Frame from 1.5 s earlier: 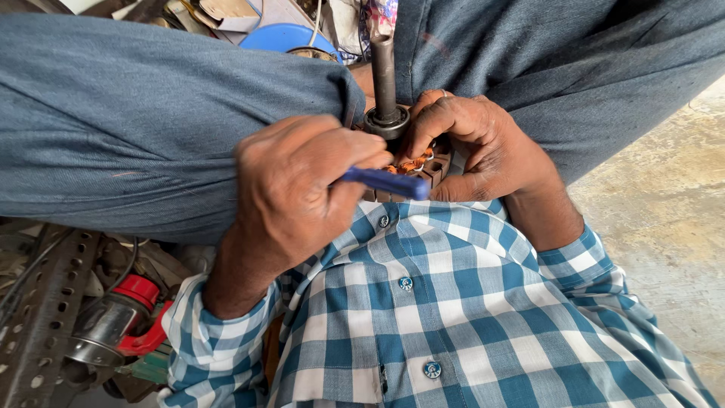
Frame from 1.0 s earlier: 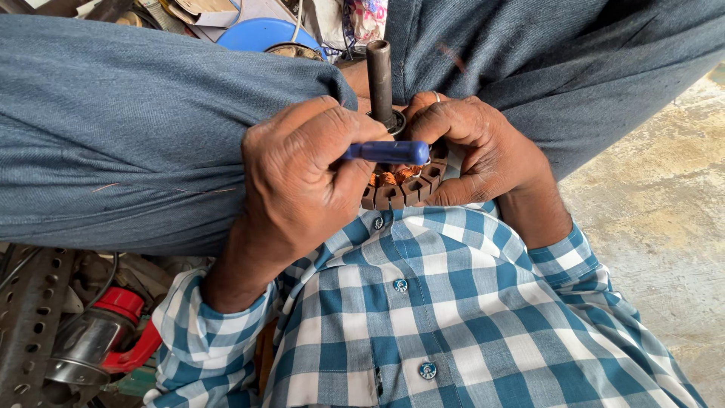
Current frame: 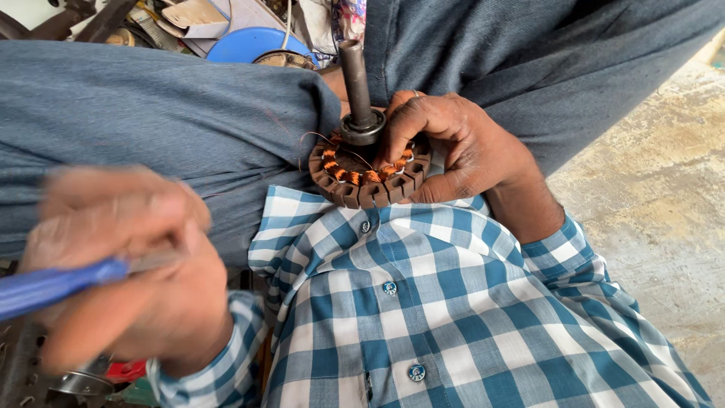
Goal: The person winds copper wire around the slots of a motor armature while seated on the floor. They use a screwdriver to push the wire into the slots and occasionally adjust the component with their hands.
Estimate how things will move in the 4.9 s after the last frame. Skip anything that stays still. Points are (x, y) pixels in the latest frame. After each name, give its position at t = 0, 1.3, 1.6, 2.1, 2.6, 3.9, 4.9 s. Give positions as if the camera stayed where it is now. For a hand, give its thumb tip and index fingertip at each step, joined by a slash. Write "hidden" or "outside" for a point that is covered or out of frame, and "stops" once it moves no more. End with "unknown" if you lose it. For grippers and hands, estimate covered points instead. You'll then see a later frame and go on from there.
blue-handled screwdriver: (91, 275) (318, 287) (302, 294) (283, 301) (342, 283) (352, 302) (247, 245)
motor armature with shaft and copper windings: (368, 156) (369, 154) (369, 154) (369, 155) (368, 161) (359, 166) (350, 170)
left hand: (133, 231)/(194, 185) (358, 264)/(349, 265) (351, 263)/(341, 262) (329, 252)/(317, 251) (367, 263)/(370, 235) (375, 270)/(376, 249) (272, 220)/(249, 215)
right hand: (405, 201)/(393, 164) (403, 198)/(396, 158) (406, 199)/(399, 157) (406, 199)/(399, 159) (404, 204)/(395, 166) (395, 231)/(375, 179) (394, 228)/(369, 182)

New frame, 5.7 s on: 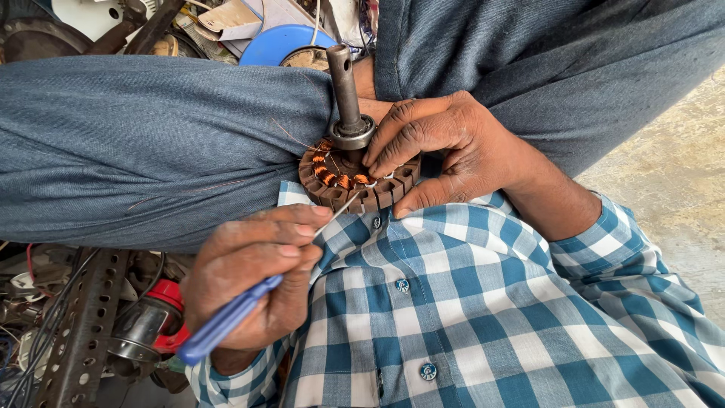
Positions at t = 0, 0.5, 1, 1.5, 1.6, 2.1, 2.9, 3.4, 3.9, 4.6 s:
blue-handled screwdriver: (267, 286) (305, 292) (284, 277) (323, 336) (244, 317) (218, 266) (324, 306) (227, 278) (277, 268) (258, 266)
motor armature with shaft and copper windings: (358, 163) (357, 157) (363, 158) (371, 157) (370, 166) (370, 166) (372, 162) (372, 164) stops
left hand: (322, 254)/(295, 246) (339, 251)/(325, 255) (332, 237)/(304, 234) (341, 252)/(331, 269) (302, 249)/(286, 244) (273, 233)/(244, 227) (364, 269)/(355, 269) (289, 233)/(256, 228) (331, 242)/(309, 235) (312, 233)/(290, 230)
right hand: (401, 217)/(377, 172) (399, 207)/(378, 165) (409, 210)/(386, 167) (417, 210)/(398, 169) (417, 222)/(396, 186) (417, 219)/(399, 183) (419, 215)/(400, 176) (419, 215)/(401, 178) (420, 212)/(405, 182) (417, 217)/(402, 186)

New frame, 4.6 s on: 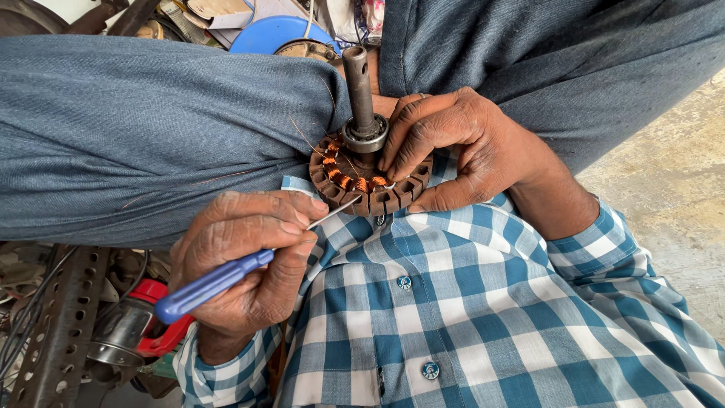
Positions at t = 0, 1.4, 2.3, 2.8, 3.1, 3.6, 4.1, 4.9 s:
blue-handled screwdriver: (256, 261) (354, 160) (354, 148) (361, 149) (368, 152) (369, 151) (244, 145) (263, 262)
motor armature with shaft and copper windings: (369, 164) (379, 152) stops
left hand: (311, 228)/(289, 225) (364, 158)/(372, 127) (368, 152)/(372, 118) (370, 155)/(379, 121) (372, 159)/(386, 127) (372, 160)/(386, 126) (284, 145)/(296, 130) (296, 263)/(254, 245)
right hand: (414, 213)/(400, 182) (425, 203)/(410, 172) (427, 198)/(412, 166) stops

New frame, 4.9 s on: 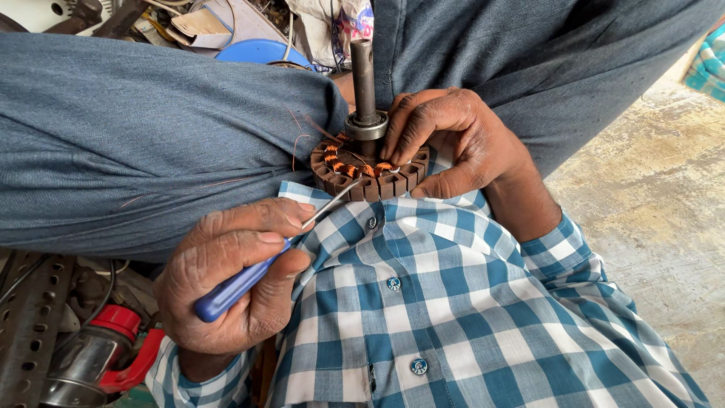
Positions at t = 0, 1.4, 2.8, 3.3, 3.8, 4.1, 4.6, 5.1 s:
blue-handled screwdriver: (274, 254) (244, 158) (198, 156) (349, 228) (203, 220) (262, 251) (321, 289) (269, 266)
left hand: (306, 254)/(265, 236) (235, 139)/(239, 138) (232, 159)/(238, 141) (357, 211)/(359, 193) (252, 217)/(255, 185) (290, 273)/(282, 234) (367, 284)/(342, 256) (325, 240)/(298, 220)
right hand: (417, 197)/(404, 167) (418, 196)/(405, 167) (413, 206)/(401, 182) (412, 216)/(403, 188) stops

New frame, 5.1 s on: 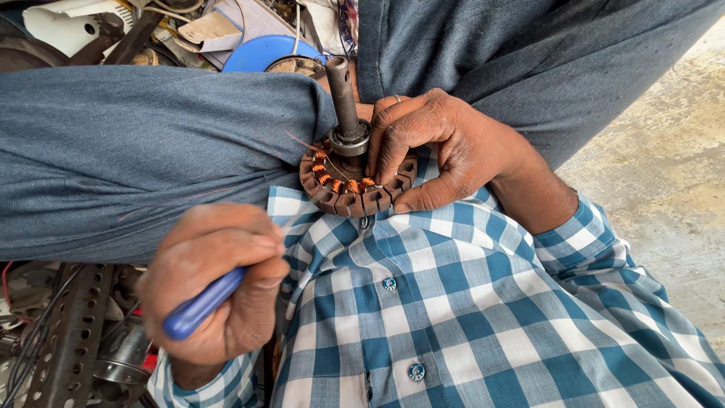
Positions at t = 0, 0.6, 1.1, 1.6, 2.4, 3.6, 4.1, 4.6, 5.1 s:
blue-handled screwdriver: (229, 283) (315, 308) (283, 327) (344, 315) hidden (316, 160) (335, 181) (264, 250) (238, 293)
left hand: (286, 255)/(261, 235) (362, 296)/(341, 272) (328, 312)/(297, 295) (373, 306)/(359, 292) (94, 341)/(79, 309) (311, 147)/(328, 120) (340, 174)/(356, 138) (287, 227)/(272, 195) (273, 282)/(241, 258)

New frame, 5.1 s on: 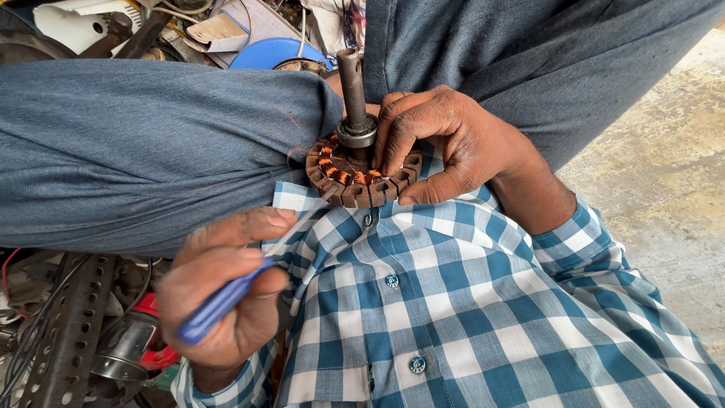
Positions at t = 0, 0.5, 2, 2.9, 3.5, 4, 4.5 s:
blue-handled screwdriver: (247, 281) (266, 287) (272, 257) (259, 239) (232, 236) (363, 183) (317, 174)
motor armature with shaft and copper windings: (362, 159) (363, 158) (363, 160) (363, 159) (362, 158) (364, 156) (370, 137)
left hand: (281, 271)/(250, 247) (342, 236)/(318, 227) (344, 202)/(323, 202) (335, 199)/(319, 199) (306, 185)/(297, 182) (347, 163)/(354, 160) (309, 165)/(312, 158)
right hand: (405, 205)/(395, 176) (403, 204)/(389, 173) (405, 205)/(385, 177) (411, 204)/(389, 175) (404, 205)/(386, 176) (407, 200)/(387, 171) (392, 188)/(371, 145)

